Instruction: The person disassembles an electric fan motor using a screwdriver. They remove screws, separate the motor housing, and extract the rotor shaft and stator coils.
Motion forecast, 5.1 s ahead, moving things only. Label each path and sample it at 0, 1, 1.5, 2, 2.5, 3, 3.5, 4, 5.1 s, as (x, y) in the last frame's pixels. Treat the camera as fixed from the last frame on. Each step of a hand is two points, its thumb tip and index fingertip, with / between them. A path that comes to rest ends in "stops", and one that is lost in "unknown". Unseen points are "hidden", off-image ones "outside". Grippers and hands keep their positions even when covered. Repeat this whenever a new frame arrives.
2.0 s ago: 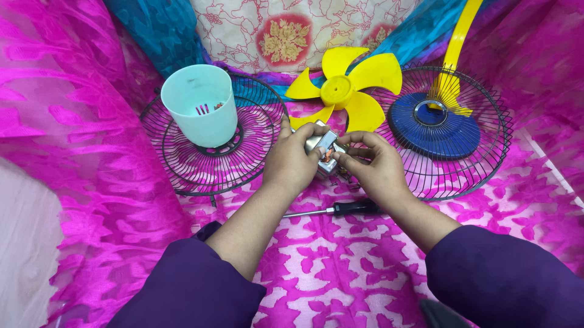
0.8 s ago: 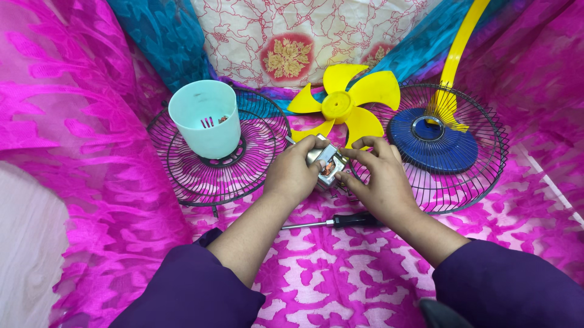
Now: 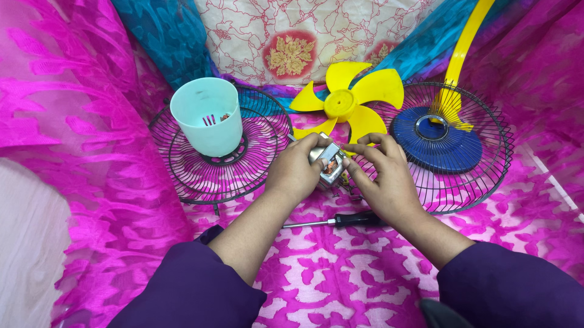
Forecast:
silver metal fan motor: (328, 162) (329, 165) (330, 164) (329, 163) (337, 165) (332, 161) (329, 161) (335, 160) (341, 162)
left hand: (324, 162)/(324, 144) (322, 165)/(326, 145) (323, 163)/(327, 144) (322, 164)/(326, 145) (331, 169)/(342, 152) (322, 177)/(333, 170) (334, 175)/(331, 148) (332, 175)/(338, 148) (342, 181)/(347, 152)
right hand: (347, 166)/(346, 149) (363, 171)/(353, 152) (358, 180)/(345, 153) (351, 164)/(347, 147) (337, 175)/(348, 139) (332, 184)/(344, 143) (345, 173)/(353, 161) (348, 170)/(354, 167) (364, 152)/(362, 160)

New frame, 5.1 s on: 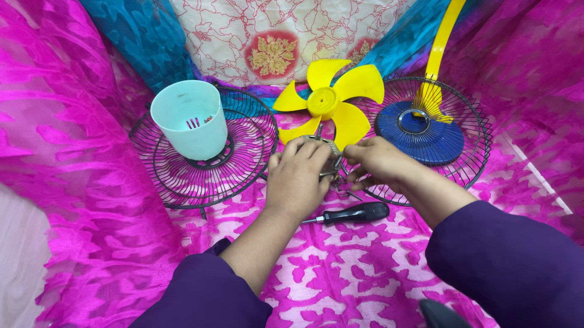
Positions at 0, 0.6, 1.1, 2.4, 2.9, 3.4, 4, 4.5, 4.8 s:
silver metal fan motor: (324, 161) (302, 165) (307, 167) (307, 154) stops
black-handled screwdriver: (330, 217) (330, 217) (336, 222) (366, 135) (361, 136) (363, 131) (361, 129) (360, 134) (367, 139)
left hand: (326, 181)/(330, 152) (308, 165)/(282, 141) (304, 144)/(294, 139) (307, 183)/(305, 138) (309, 190)/(314, 138) (311, 188)/(314, 137) (314, 177)/(314, 135) (309, 183)/(313, 136) (310, 182)/(310, 136)
right hand: (346, 151)/(345, 158) (334, 198)/(343, 191) (340, 239)/(344, 214) (385, 124)/(408, 82) (389, 122)/(417, 78) (397, 109)/(431, 66) (392, 108)/(425, 63) (392, 113)/(428, 74) (410, 114)/(439, 87)

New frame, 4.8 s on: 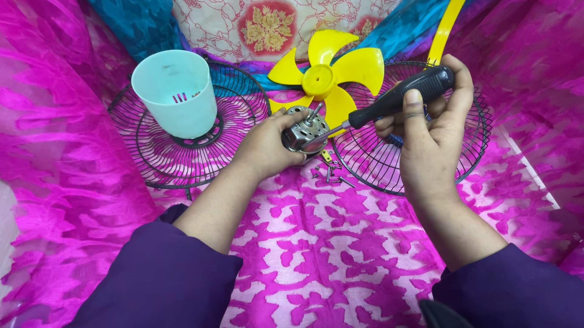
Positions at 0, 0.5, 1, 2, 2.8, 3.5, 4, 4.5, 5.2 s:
black-handled screwdriver: (366, 116) (363, 113) (355, 100) (358, 101) (354, 111) (349, 111) (345, 113) (351, 100) (352, 99)
right hand: (412, 92)/(445, 64) (404, 91)/(442, 57) (382, 78)/(421, 26) (364, 100)/(408, 40) (366, 96)/(410, 36) (359, 94)/(398, 48) (346, 94)/(369, 55) (367, 79)/(398, 23) (375, 69)/(401, 26)

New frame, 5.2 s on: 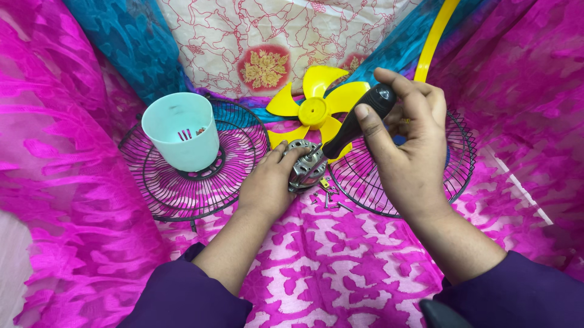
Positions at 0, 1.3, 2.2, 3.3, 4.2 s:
silver metal fan motor: (307, 166) (307, 167) (308, 163) (296, 167) (294, 163)
black-handled screwdriver: (343, 138) (356, 139) (366, 200) (313, 211) (313, 211)
left hand: (301, 187)/(305, 148) (302, 195)/(310, 152) (312, 183)/(299, 147) (309, 171)/(263, 144) (311, 169)/(306, 149)
right hand: (362, 111)/(382, 74) (374, 119)/(405, 78) (403, 176)/(411, 179) (301, 211)/(318, 171) (307, 215)/(315, 176)

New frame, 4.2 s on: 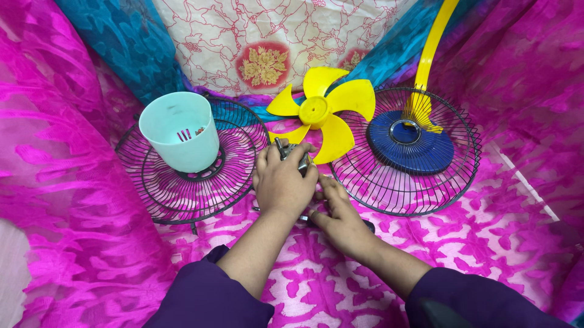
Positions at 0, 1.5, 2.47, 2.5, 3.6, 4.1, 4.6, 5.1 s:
silver metal fan motor: (296, 162) (296, 161) (296, 161) (296, 161) (296, 162) (296, 161) (302, 164) (307, 168)
left hand: (313, 169)/(308, 148) (314, 167)/(309, 147) (315, 167)/(309, 147) (315, 167)/(309, 147) (315, 167)/(308, 146) (316, 169)/(309, 145) (319, 183)/(311, 146) (319, 197)/(320, 151)
right hand: (310, 215)/(316, 175) (326, 216)/(326, 176) (329, 209)/(321, 177) (327, 210)/(320, 178) (331, 207)/(324, 175) (328, 191)/(320, 167) (317, 175)/(317, 165) (325, 179)/(329, 178)

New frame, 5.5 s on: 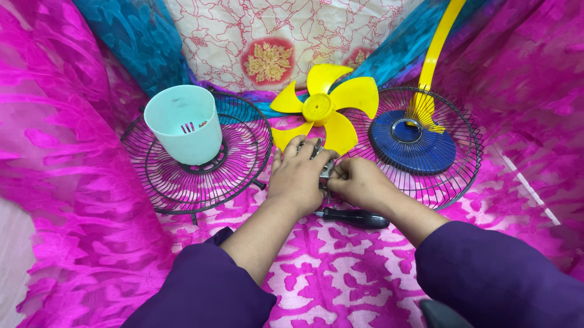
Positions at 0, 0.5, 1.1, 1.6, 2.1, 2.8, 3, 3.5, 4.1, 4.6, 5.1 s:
silver metal fan motor: (320, 167) (312, 161) (301, 171) (303, 166) (305, 164) (316, 164) stops
black-handled screwdriver: (330, 214) (330, 214) (331, 218) (333, 215) (349, 183) (364, 165) (369, 166) (376, 162) (376, 155) (376, 157) (364, 143)
left hand: (322, 195)/(335, 154) (330, 167)/(316, 126) (292, 153)/(284, 143) (299, 155)/(302, 144) (300, 155)/(301, 139) (310, 186)/(321, 124) (312, 189)/(324, 123) (311, 195)/(321, 122) (319, 184)/(320, 121) (316, 189)/(320, 123) (316, 190)/(319, 135)
right hand: (332, 185)/(336, 189) (351, 182)/(353, 177) (329, 239)/(330, 208) (345, 229)/(332, 202) (371, 186)/(359, 152) (388, 154)/(416, 118) (392, 158)/(425, 123) (402, 152)/(438, 123) (401, 143)/(438, 116) (401, 143)/(436, 114) (368, 120)/(393, 91)

